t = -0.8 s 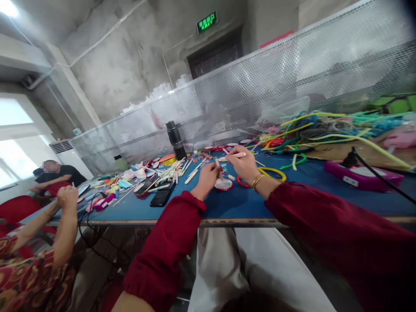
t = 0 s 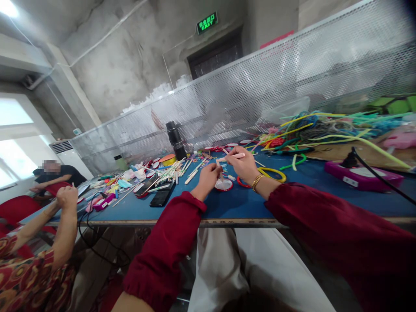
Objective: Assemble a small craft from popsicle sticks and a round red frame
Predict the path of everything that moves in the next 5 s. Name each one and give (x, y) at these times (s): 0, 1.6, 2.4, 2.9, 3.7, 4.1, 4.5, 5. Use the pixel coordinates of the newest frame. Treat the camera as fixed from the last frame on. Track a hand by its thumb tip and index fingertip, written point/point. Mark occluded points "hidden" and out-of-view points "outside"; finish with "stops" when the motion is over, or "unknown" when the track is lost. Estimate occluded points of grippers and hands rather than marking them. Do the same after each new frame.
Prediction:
wooden popsicle stick: (218, 165) (219, 165) (219, 169) (225, 176) stops
light pink marker: (234, 156) (238, 153) (246, 149) (240, 156) (241, 163) (241, 163) (242, 161) (244, 165)
left hand: (222, 166)/(221, 172) (222, 167)/(220, 173) (222, 164)/(222, 170) (229, 171)/(232, 176) (227, 170)/(229, 178) (228, 172)/(228, 180) stops
right hand: (228, 157)/(230, 159) (231, 152)/(233, 155) (244, 146)/(242, 148) (237, 155)/(236, 156) (235, 165)/(231, 160) (235, 163)/(233, 162) (234, 160)/(233, 160) (234, 164)/(237, 165)

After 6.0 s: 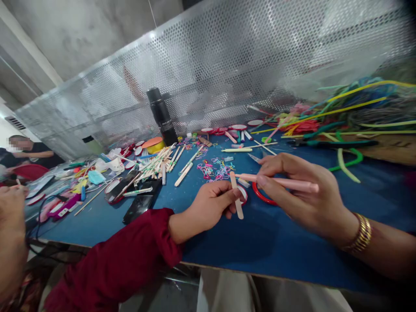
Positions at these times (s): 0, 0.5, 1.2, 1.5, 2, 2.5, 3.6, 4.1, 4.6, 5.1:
wooden popsicle stick: (237, 195) (236, 195) (234, 192) (232, 189) (228, 184) (229, 187) (230, 188) (228, 184) (228, 184) (219, 169)
light pink marker: (278, 182) (278, 181) (294, 179) (288, 193) (296, 131) (244, 151) (239, 155) stops
left hand: (250, 187)/(241, 200) (251, 188)/(241, 200) (248, 184)/(241, 197) (246, 185)/(237, 195) (238, 180)/(230, 192) (241, 183)/(230, 197) (243, 183)/(234, 196) (239, 179)/(230, 193) (237, 178)/(229, 193) (224, 164)/(228, 170)
right hand: (258, 176)/(263, 182) (257, 176)/(263, 182) (271, 172)/(278, 177) (265, 184)/(270, 191) (294, 139)/(272, 132) (245, 153)/(239, 150) (238, 136)/(240, 136) (234, 138)/(237, 137) (234, 128)/(240, 136) (243, 162)/(249, 166)

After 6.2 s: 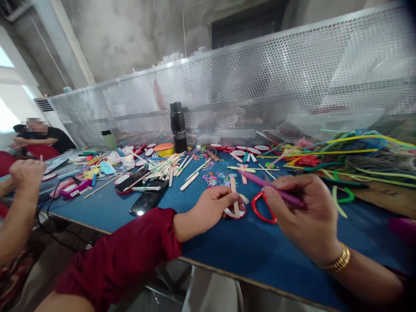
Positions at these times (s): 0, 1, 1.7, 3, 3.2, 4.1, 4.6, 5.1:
purple marker: (270, 187) (270, 205) (266, 204) stops
left hand: (248, 192)/(241, 204) (249, 196)/(241, 208) (244, 195)/(238, 201) (249, 201)/(238, 203) stops
right hand: (266, 186)/(281, 188) (258, 201)/(254, 196) (253, 199)/(249, 195) (252, 198)/(253, 200) stops

